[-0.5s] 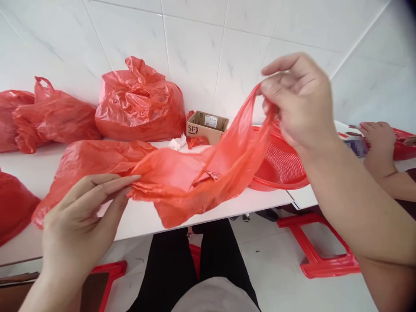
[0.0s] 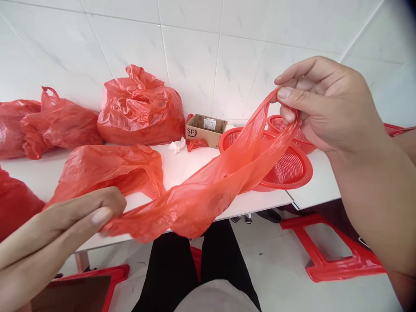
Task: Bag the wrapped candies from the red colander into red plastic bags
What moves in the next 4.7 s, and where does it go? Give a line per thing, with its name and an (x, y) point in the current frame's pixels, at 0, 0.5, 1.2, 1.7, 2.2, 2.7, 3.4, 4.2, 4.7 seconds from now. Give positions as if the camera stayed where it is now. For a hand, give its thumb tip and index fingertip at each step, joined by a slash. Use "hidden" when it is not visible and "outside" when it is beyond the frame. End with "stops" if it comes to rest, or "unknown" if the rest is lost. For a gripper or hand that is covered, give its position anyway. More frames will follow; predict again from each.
red plastic bag with candies: (198, 198) (200, 268) (192, 246) (201, 239) (200, 227) (201, 250) (206, 273) (205, 249) (193, 259)
right hand: (275, 94)/(275, 87) (220, 224)/(209, 226) (208, 213)/(196, 204) (210, 207)/(212, 220) (222, 163)/(219, 176) (182, 207)/(185, 220) (199, 182)/(204, 203) (197, 201)/(202, 212) (190, 201)/(211, 212)

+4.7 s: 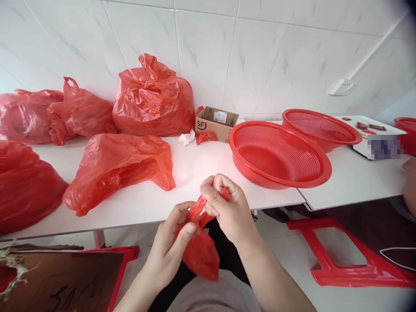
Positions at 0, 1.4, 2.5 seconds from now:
red plastic bag with candies: (200, 247) (200, 223) (189, 231)
left hand: (190, 212)/(197, 209) (186, 202)/(196, 200) (184, 191)/(176, 184)
right hand: (199, 190)/(219, 204) (218, 199)/(218, 187) (192, 206)/(193, 207)

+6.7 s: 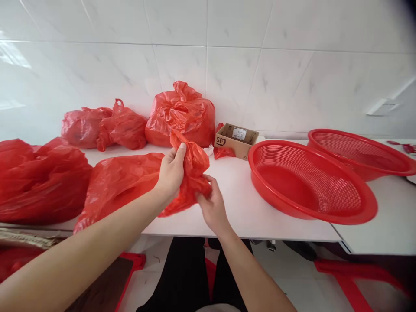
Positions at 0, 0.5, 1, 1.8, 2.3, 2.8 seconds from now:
red plastic bag: (185, 178) (201, 191) (209, 209) (193, 202) (196, 203) (206, 213)
left hand: (182, 141)/(183, 153) (160, 153)/(161, 159) (170, 184)/(172, 185) (140, 180)/(139, 172) unknown
right hand: (198, 191)/(202, 177) (256, 206)/(252, 205) (263, 241)/(252, 227) (236, 219)/(240, 195) (229, 223)/(232, 217) (262, 242)/(260, 245)

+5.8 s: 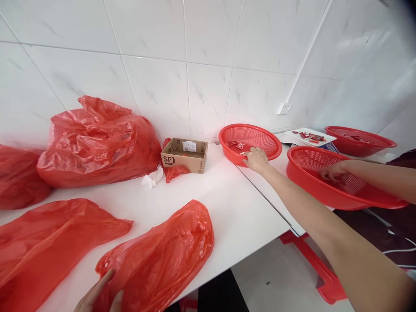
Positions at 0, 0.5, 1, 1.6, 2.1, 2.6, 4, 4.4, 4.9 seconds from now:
red plastic bag: hidden (156, 264) (155, 269) (154, 274) (155, 264) (172, 253) (163, 269) (157, 269) (157, 277)
red plastic colander: (250, 144) (248, 180) stops
white and red CANDY packet: hidden (243, 201) (224, 222) (186, 267) (169, 277) stops
red patterned candy packet: hidden (256, 193) (256, 193) (256, 193) (253, 190) (250, 188) (158, 248) stops
red polka-dot candy packet: hidden hidden (239, 179) (239, 179) (239, 179) (239, 179) (238, 180) (216, 181) (147, 285)
right hand: (244, 158)/(246, 155) (240, 180)/(239, 179) unknown

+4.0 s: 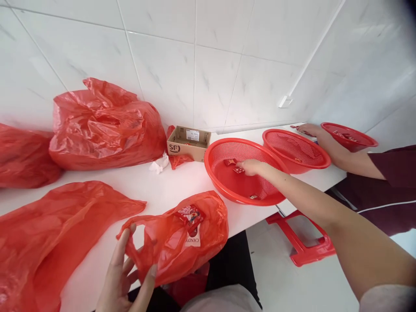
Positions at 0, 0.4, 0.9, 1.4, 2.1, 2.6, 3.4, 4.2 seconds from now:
red plastic bag: (182, 236) (180, 235) (180, 240) (177, 240) (176, 239) (178, 240) stops
red polka-dot candy packet: (239, 169) (223, 170) (173, 246) stops
small red candy packet: (229, 161) (228, 161) (226, 161) (223, 161) (166, 235) stops
small red wrapped candy: hidden hidden hidden hidden hidden (228, 184) (196, 219) (196, 219)
small dark and silver wrapped candy: (254, 197) (254, 197) (254, 197) (254, 197) (254, 197) (254, 197) (254, 197) (230, 186)
left hand: (154, 260)/(127, 227) (149, 256)/(120, 223) (148, 258)/(118, 228) (141, 258)/(108, 231) (140, 260)/(107, 233) (143, 258)/(110, 231) (142, 263)/(106, 235) (144, 263)/(109, 235)
right hand: (234, 168)/(233, 166) (227, 172)/(222, 173) (225, 158)/(219, 151) (222, 162)/(217, 161) (207, 179)/(199, 171) (227, 194)/(225, 192) (212, 174)/(206, 168) (222, 178)/(221, 181)

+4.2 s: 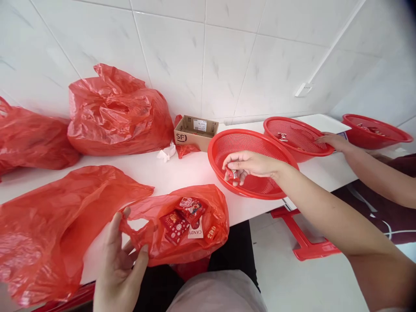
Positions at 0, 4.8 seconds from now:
red plastic bag: (181, 225) (226, 301)
red plastic colander: (299, 138) (170, 202)
right hand: (227, 167)/(225, 171) (230, 244)/(229, 252)

